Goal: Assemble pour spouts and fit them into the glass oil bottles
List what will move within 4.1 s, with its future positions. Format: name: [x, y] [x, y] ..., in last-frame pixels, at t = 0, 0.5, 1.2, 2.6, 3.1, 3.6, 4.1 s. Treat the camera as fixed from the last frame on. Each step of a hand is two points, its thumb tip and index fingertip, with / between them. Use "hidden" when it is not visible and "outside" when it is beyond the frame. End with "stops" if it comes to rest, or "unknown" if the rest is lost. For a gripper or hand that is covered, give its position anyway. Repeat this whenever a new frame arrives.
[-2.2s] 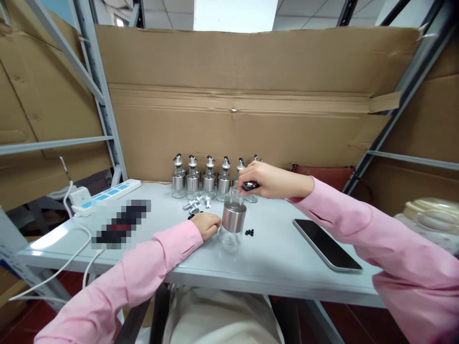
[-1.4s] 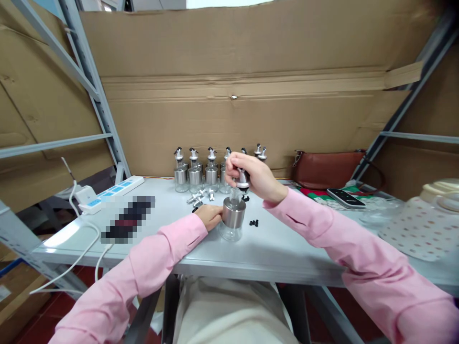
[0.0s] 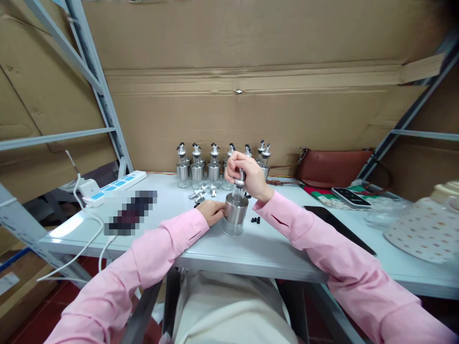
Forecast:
glass oil bottle with steel sleeve: [235, 212] [235, 212] [235, 212] [235, 212] [239, 209] [248, 168] [250, 172]
assembled silver and black pour spout: [240, 177] [240, 179] [240, 181] [241, 177] [241, 175] [259, 140] [255, 151]
right hand: [232, 164]/[236, 169] [234, 166]/[237, 170] [233, 167]/[236, 172] [232, 177]/[230, 163] [238, 190]/[239, 176] [252, 150]/[254, 140] [250, 159]/[251, 150]

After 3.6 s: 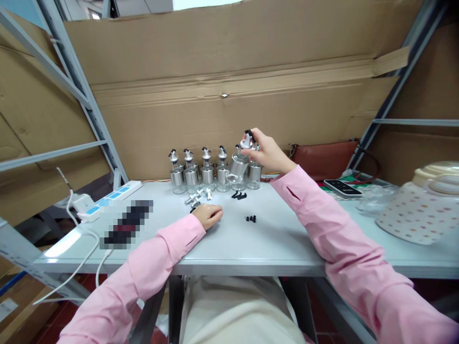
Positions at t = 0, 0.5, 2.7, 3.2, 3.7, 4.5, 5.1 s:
assembled silver and black pour spout: [247, 141] [245, 152] [239, 153] stops
silver spout body: [209, 195] [209, 195] [209, 195] [210, 192] [228, 183] [226, 188] [225, 194]
right hand: [241, 152]/[242, 141] [241, 160]/[241, 151] [210, 194]/[209, 191] [209, 194]/[208, 192] [222, 191]/[219, 186] [231, 186]/[231, 186] [248, 217]/[244, 215]

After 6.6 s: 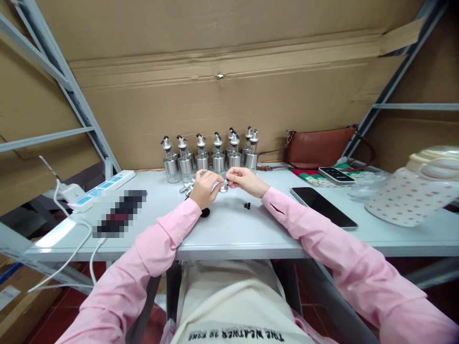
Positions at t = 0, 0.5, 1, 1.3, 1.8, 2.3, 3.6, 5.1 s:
silver spout body: [223, 186] [225, 188] [226, 188] [228, 176] [229, 176] [227, 182] [222, 187] [223, 175]
round black spout collar: [198, 197] [198, 197] [198, 197] [198, 197] [198, 197] [207, 183] [218, 179] [219, 182]
left hand: [222, 183]/[222, 185] [224, 183]/[224, 182] [225, 184]/[227, 183] [197, 169]/[198, 169] [204, 194]/[200, 194] [208, 181]/[206, 184] [215, 185]/[212, 189] [214, 187]/[214, 188]
right hand: [226, 175]/[228, 179] [227, 171]/[222, 187] [225, 175]/[223, 184] [233, 165]/[226, 172] [233, 163]/[226, 174] [229, 171]/[221, 178] [223, 178]/[219, 179] [229, 172]/[228, 172]

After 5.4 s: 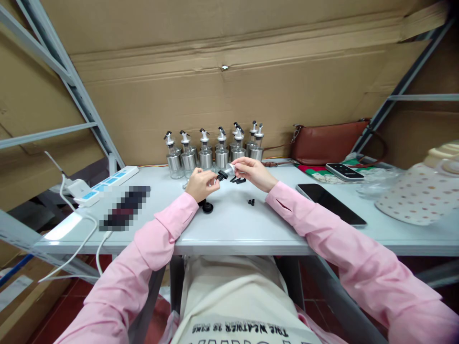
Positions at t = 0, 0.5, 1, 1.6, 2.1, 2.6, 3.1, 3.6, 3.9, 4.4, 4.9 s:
silver spout body: [229, 170] [228, 173] [227, 177] [227, 183] [227, 183] [227, 182] [222, 173] stops
round black spout collar: [222, 176] [223, 176] [225, 182] [226, 188] [226, 188] [225, 187] [222, 178] stops
left hand: [217, 181]/[216, 183] [218, 182]/[218, 183] [221, 190]/[226, 174] [222, 195]/[231, 182] [221, 195]/[228, 185] [221, 193]/[229, 183] [223, 184]/[223, 171] [216, 178]/[219, 176] [216, 178]/[219, 176] [221, 184]/[222, 174] [220, 185]/[219, 176]
right hand: [235, 166]/[233, 166] [232, 170]/[230, 170] [229, 175]/[228, 173] [227, 180]/[228, 178] [226, 181]/[228, 179] [225, 180]/[228, 179] [226, 182]/[226, 176] [227, 184]/[226, 174] [224, 186]/[226, 177] [227, 183]/[221, 174] [228, 184]/[222, 174]

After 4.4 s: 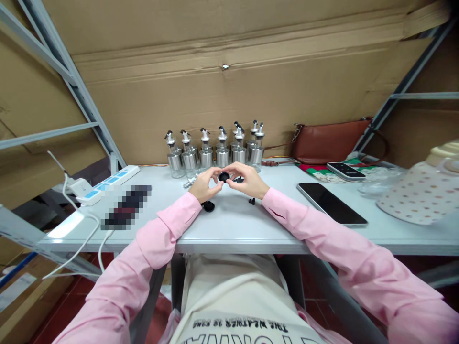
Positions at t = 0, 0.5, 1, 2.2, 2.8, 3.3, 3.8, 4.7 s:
round black spout collar: [224, 177] [223, 177] [222, 181] [223, 183] [225, 174] [225, 181] [221, 179] [216, 184]
black spout lever cap: hidden hidden hidden hidden hidden hidden [244, 180] [229, 181]
left hand: [221, 183]/[222, 173] [221, 184]/[220, 175] [220, 188]/[217, 188] [219, 189]/[213, 191] [220, 178]/[223, 169] [228, 187]/[228, 175] [222, 183]/[226, 178] [216, 189]/[225, 170]
right hand: [228, 181]/[222, 173] [229, 183]/[222, 173] [228, 188]/[222, 178] [228, 189]/[229, 183] [228, 178]/[230, 174] [228, 178]/[227, 178] [247, 176]/[248, 176] [227, 178]/[235, 177]

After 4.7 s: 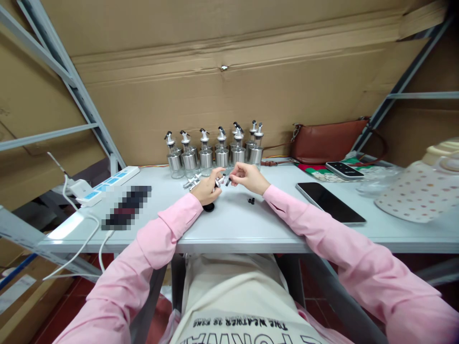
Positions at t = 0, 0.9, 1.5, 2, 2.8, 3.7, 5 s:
right hand: [227, 178]/[234, 177] [229, 177]/[228, 174] [227, 180]/[230, 175] [229, 185]/[234, 178] [233, 185]/[232, 184] [235, 182]/[230, 182] [230, 184]/[226, 180]

